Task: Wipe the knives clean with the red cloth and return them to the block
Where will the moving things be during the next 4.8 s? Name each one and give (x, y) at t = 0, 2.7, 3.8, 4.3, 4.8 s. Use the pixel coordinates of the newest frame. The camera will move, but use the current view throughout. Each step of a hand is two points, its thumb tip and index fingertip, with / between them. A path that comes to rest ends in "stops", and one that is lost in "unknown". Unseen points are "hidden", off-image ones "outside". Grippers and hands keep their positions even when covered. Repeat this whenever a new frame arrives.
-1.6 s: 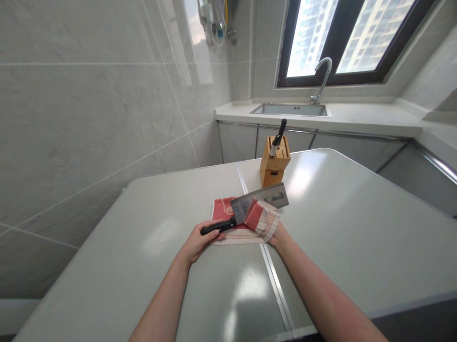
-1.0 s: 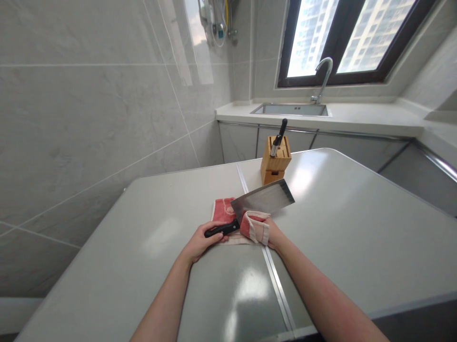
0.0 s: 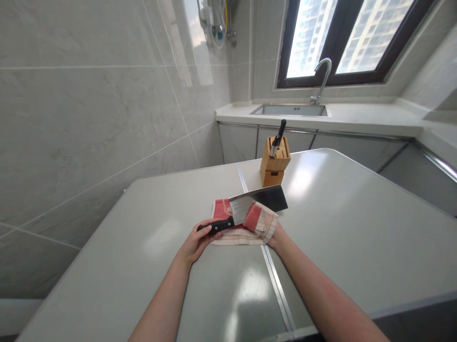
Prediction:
cleaver with black handle: (247, 204) (251, 214) (251, 212) (250, 206) (248, 203)

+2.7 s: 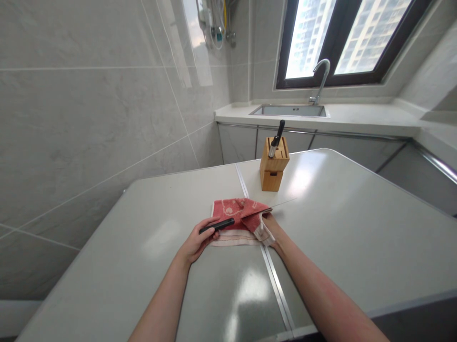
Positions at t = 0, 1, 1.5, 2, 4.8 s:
cleaver with black handle: (250, 214) (250, 211) (250, 206) stops
left hand: (215, 229)/(218, 218) (216, 228)/(219, 219) (213, 225)/(218, 221) (211, 223)/(220, 221) (222, 232)/(227, 228)

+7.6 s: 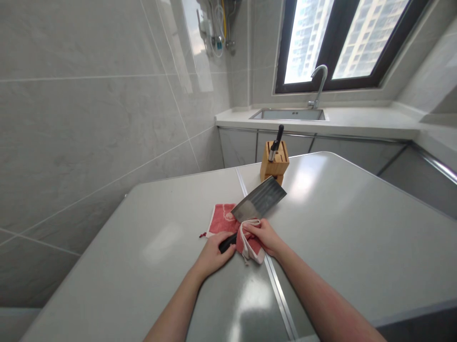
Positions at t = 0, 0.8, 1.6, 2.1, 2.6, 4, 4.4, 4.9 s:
cleaver with black handle: (252, 206) (250, 206) (236, 201) (247, 207) (251, 209) (250, 213) (244, 215) (236, 218)
left hand: (236, 246)/(240, 238) (233, 241)/(234, 235) (226, 235)/(228, 229) (231, 240)/(232, 234) (233, 244)/(235, 238) (232, 245)/(234, 237) (222, 243)/(224, 237) (208, 231)/(210, 237)
right hand: (245, 226)/(244, 228) (245, 225)/(245, 225) (252, 218)/(251, 216) (262, 212)/(263, 213) (259, 212)/(255, 214) unknown

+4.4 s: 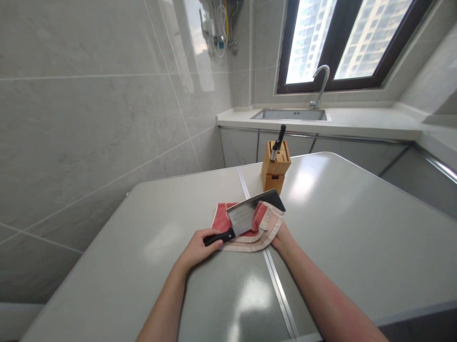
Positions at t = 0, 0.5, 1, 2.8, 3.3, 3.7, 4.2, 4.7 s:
cleaver with black handle: (245, 214) (237, 217) (228, 217) (233, 219) (232, 218) (229, 212) (246, 209) (251, 208)
left hand: (223, 242)/(225, 236) (209, 230)/(211, 236) (189, 218)/(192, 224) (212, 235)/(206, 238) (211, 234)/(202, 238) (211, 229)/(201, 235) (226, 233)/(222, 238) (234, 246)/(232, 239)

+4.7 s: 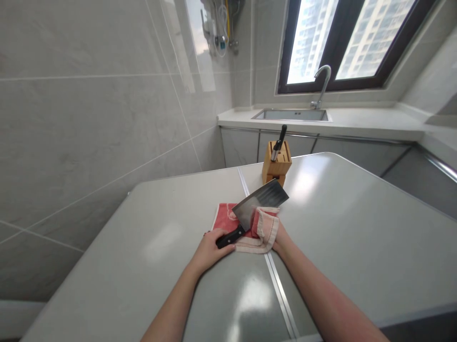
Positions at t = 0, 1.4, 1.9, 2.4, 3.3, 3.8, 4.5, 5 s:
left hand: (235, 245)/(233, 239) (237, 245)/(234, 240) (234, 241)/(232, 237) (232, 238)/(231, 235) (235, 242)/(233, 238) (229, 235)/(231, 242) (235, 242)/(234, 247) (237, 244)/(236, 243)
right hand: (262, 210)/(255, 211) (246, 224)/(245, 222) (246, 225)/(245, 222) (246, 225)/(248, 224) (246, 227)/(246, 223) (251, 219)/(252, 225) (249, 223)/(250, 224) (245, 231)/(246, 226)

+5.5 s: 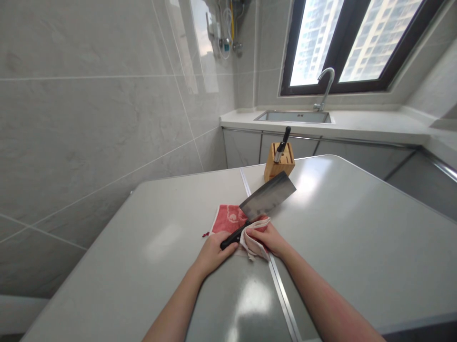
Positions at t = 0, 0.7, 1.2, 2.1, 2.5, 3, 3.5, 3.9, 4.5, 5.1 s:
cleaver with black handle: (260, 202) (261, 203) (261, 203) (261, 203) (261, 203) (261, 204) (262, 204) (263, 206) (274, 216) (272, 207)
left hand: (238, 244)/(236, 243) (236, 242)/(236, 241) (237, 242)/(236, 242) (236, 242)/(235, 242) (236, 242)/(234, 242) (235, 241)/(235, 240) (235, 241)/(235, 238) (234, 241)/(234, 236) (233, 237)/(237, 234) (235, 238)/(241, 244)

